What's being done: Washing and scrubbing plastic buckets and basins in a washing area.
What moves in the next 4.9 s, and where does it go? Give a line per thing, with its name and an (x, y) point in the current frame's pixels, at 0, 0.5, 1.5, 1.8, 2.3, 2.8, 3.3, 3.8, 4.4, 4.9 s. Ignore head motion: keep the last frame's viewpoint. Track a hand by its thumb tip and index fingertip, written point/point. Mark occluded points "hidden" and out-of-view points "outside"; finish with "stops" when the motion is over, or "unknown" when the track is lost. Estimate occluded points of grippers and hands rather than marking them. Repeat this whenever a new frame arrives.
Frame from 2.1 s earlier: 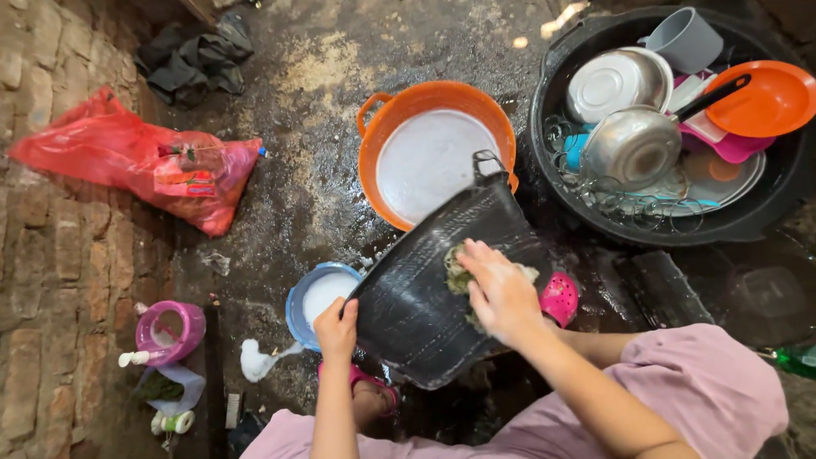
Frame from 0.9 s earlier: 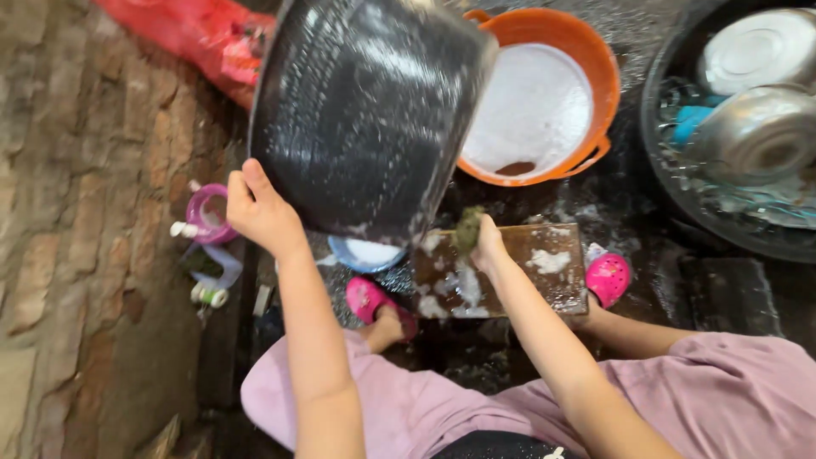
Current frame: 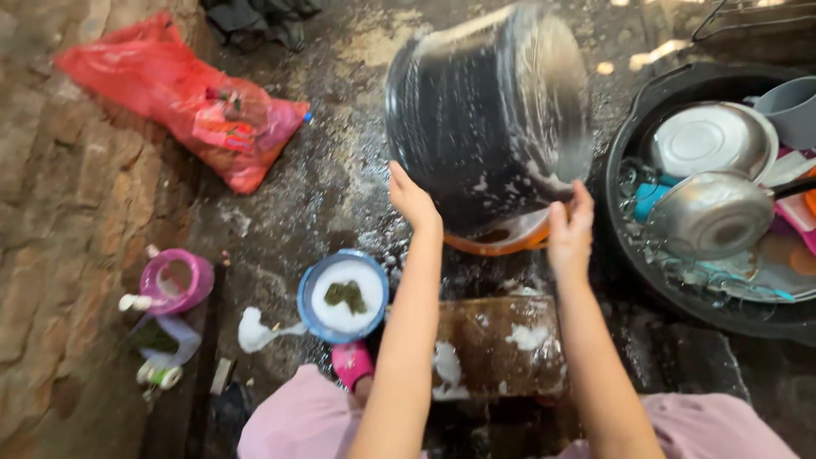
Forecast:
black plastic bucket: (487, 121) (506, 123) (488, 134) (492, 138) (470, 114) (462, 111) (495, 124) (490, 138) (507, 167) (517, 209)
left hand: (393, 163)/(408, 160) (515, 233)/(525, 212) (403, 181)/(396, 161) (430, 206)/(419, 203) (427, 157)/(415, 158) (481, 130)/(476, 123) (412, 207)/(401, 213) (417, 199)/(405, 200) (474, 255)/(473, 259) (493, 274)/(494, 272)
right hand: (554, 205)/(576, 184) (525, 198)/(570, 184) (456, 225)/(456, 222) (509, 196)/(500, 191) (510, 239)/(507, 229) (498, 220)/(509, 217) (569, 152)/(581, 151) (564, 185)/(581, 180) (561, 161)/(573, 153) (594, 255)/(623, 265)

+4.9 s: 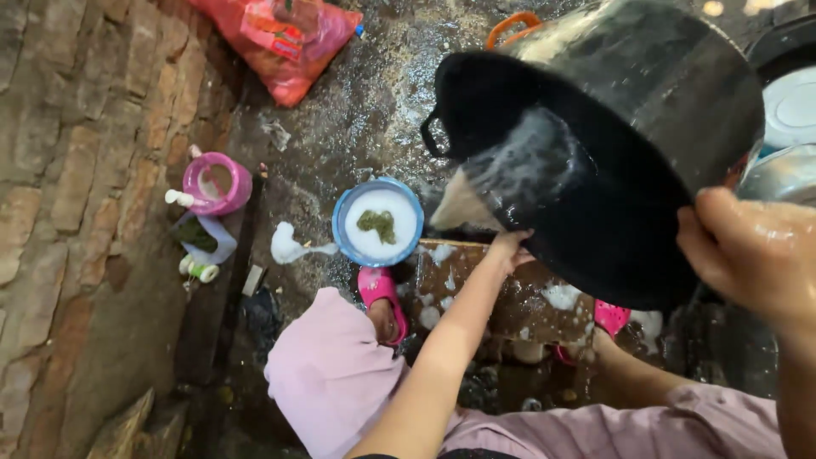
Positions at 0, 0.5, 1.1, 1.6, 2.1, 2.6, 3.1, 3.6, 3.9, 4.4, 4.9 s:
black plastic bucket: (599, 153) (515, 135) (371, 54) stops
orange plastic basin: (513, 31) (513, 31) (513, 31) (513, 31) outside outside outside (706, 18) (737, 8) (563, 91) (490, 143)
low wooden stool: (507, 293) (507, 293) (507, 293) (507, 293) (507, 293) (507, 293) (499, 278) (517, 257) (519, 216) (550, 207) (585, 197)
left hand: (533, 228)/(534, 226) (501, 202)/(504, 207) (397, 149)/(399, 149) (401, 122)/(409, 126) (477, 131)/(474, 126) (520, 40)/(511, 39) (518, 224)/(499, 226) (541, 221)/(521, 205) (523, 178)/(518, 174) (400, 218)/(403, 216) (371, 200)/(364, 192)
right hand: (686, 212)/(719, 226) (618, 266)/(622, 249) (531, 121)/(533, 125) (550, 199)/(565, 203) (520, 183)/(522, 177) (514, 131)/(516, 132) (559, 128)/(557, 131) (752, 91)/(740, 88) outside (529, 239)/(528, 230) (483, 272)/(471, 258)

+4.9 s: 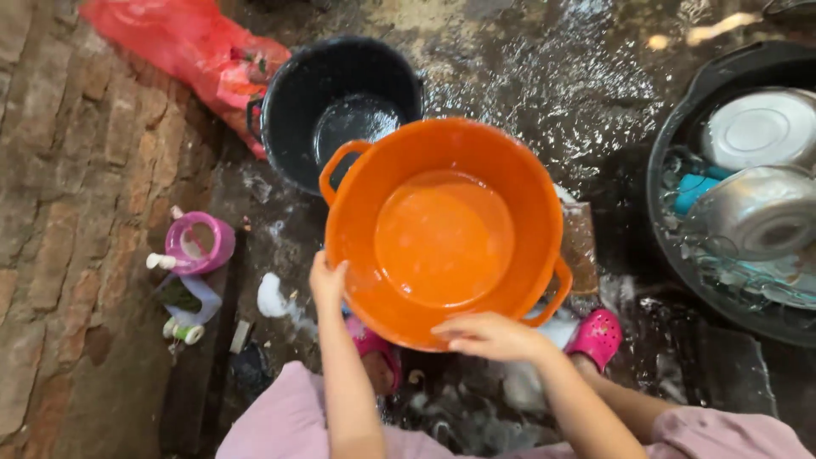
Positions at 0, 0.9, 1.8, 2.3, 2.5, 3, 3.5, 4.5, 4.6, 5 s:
orange plastic basin: (444, 232) (415, 234) (479, 237) (508, 225) stops
green scouring pad: (353, 262) (353, 262) (353, 262) (353, 262) (353, 262) (353, 262) (353, 262) (397, 210) (423, 210) (502, 227)
small blue bowl: (349, 260) (349, 260) (349, 260) (349, 260) (349, 260) (349, 260) (351, 257) (388, 194) (394, 184) (310, 233)
small white plastic strip: hidden (561, 190) (574, 98) (407, 227) (396, 280) (223, 165) stops
left hand: (348, 257)/(341, 249) (320, 231)/(314, 220) (370, 222)/(361, 211) (342, 272)/(309, 251) (288, 281)/(255, 272) (333, 272)/(321, 274) (344, 282)/(347, 279) (376, 267)/(330, 242) (380, 256)/(350, 236) (329, 286)/(325, 278)
right hand: (459, 337)/(447, 320) (576, 213)/(581, 201) (574, 116)/(577, 114) (419, 238)/(411, 238) (380, 277)/(376, 282) (328, 255)/(329, 247) (359, 310)/(357, 302) (412, 213)/(404, 202) (415, 227)/(412, 217) (480, 245)/(493, 249)

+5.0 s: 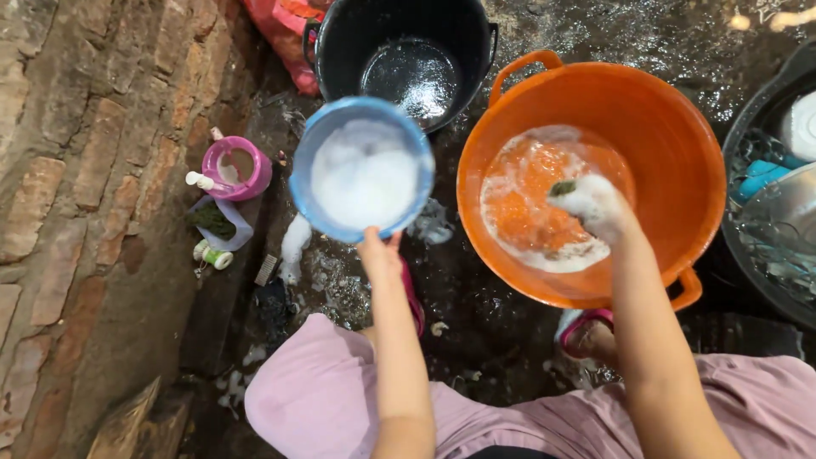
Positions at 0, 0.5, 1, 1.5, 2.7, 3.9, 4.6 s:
orange plastic basin: (590, 186) (590, 186) (581, 216) (581, 195) (580, 196) (581, 230) (574, 202)
green scouring pad: (564, 189) (550, 215) (535, 281) (582, 180) (488, 184) (463, 170) (455, 231)
small blue bowl: (362, 170) (346, 220) (358, 215) stops
left hand: (378, 224)/(371, 218) (363, 235)/(352, 242) (470, 196)/(445, 173) (465, 199)/(460, 182) (462, 207)/(455, 191) (419, 201)/(461, 186) (410, 209)/(448, 185)
right hand: (548, 198)/(559, 205) (533, 236)/(551, 202) (542, 301)/(527, 287) (549, 196)/(570, 188) (494, 191)/(491, 170) (452, 192)/(459, 166) (451, 229)/(457, 205)

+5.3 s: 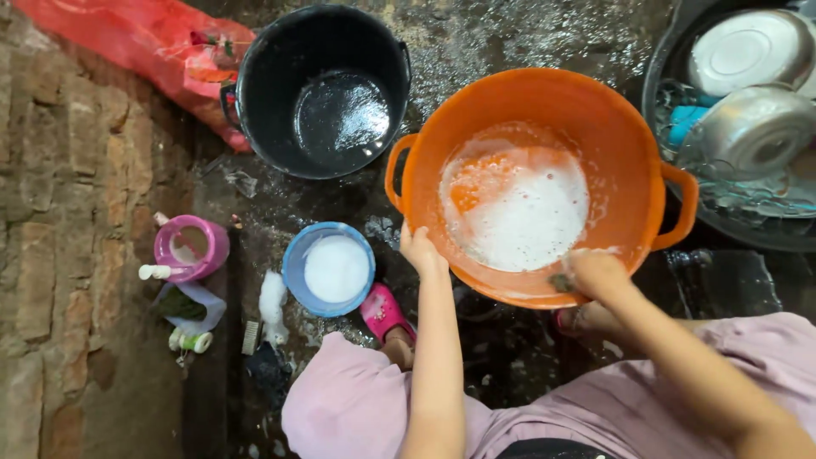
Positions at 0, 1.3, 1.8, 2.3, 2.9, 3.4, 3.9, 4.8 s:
orange plastic basin: (533, 189) (535, 161) (509, 146) (464, 156) (504, 150) (508, 145) (511, 160) (527, 162)
green scouring pad: (561, 282) (600, 214) (547, 175) (499, 252) (574, 198) (641, 185) hidden hidden
left hand: (429, 224)/(416, 202) (455, 244)/(461, 235) (418, 237)/(402, 222) (421, 250)/(424, 243) (454, 232)/(459, 225) (463, 245)/(463, 240) (433, 232)/(420, 225) (447, 251)/(429, 240)
right hand: (544, 276)/(553, 276) (584, 235)/(589, 229) (518, 184)/(519, 181) (504, 249)/(503, 244) (584, 171)/(586, 184) (680, 170)/(654, 166) (583, 240)/(588, 223) (544, 139)/(552, 128)

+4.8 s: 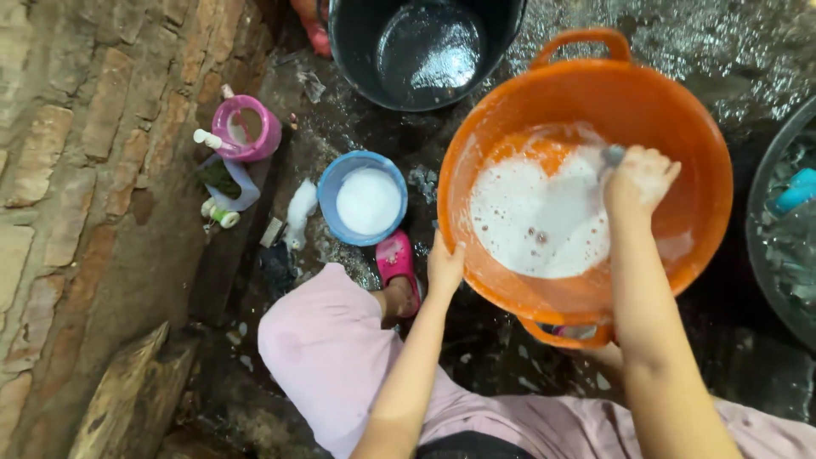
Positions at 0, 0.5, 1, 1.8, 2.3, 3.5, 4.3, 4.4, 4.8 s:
orange plastic basin: (584, 191) (551, 235) (570, 238) (579, 224) (589, 229) (574, 245) (579, 239) (585, 232) (580, 230)
gray steel wool scourer: (615, 157) (455, 246) (434, 235) (458, 187) (449, 226) (444, 249) (451, 243) (445, 210) (462, 187)
left hand: (462, 241)/(451, 223) (399, 226)/(417, 199) (403, 226)/(447, 207) (419, 225)/(457, 211) (414, 222)/(454, 204) (410, 216)/(454, 201) (410, 214)/(455, 202) (415, 214)/(460, 207) (417, 214)/(456, 199)
right hand: (616, 175)/(630, 167) (443, 256)/(453, 236) (435, 232)/(444, 203) (444, 202)/(454, 186) (446, 223)/(452, 207) (438, 245)/(441, 228) (440, 244)/(442, 225) (450, 217)/(446, 205) (454, 201)/(461, 189)

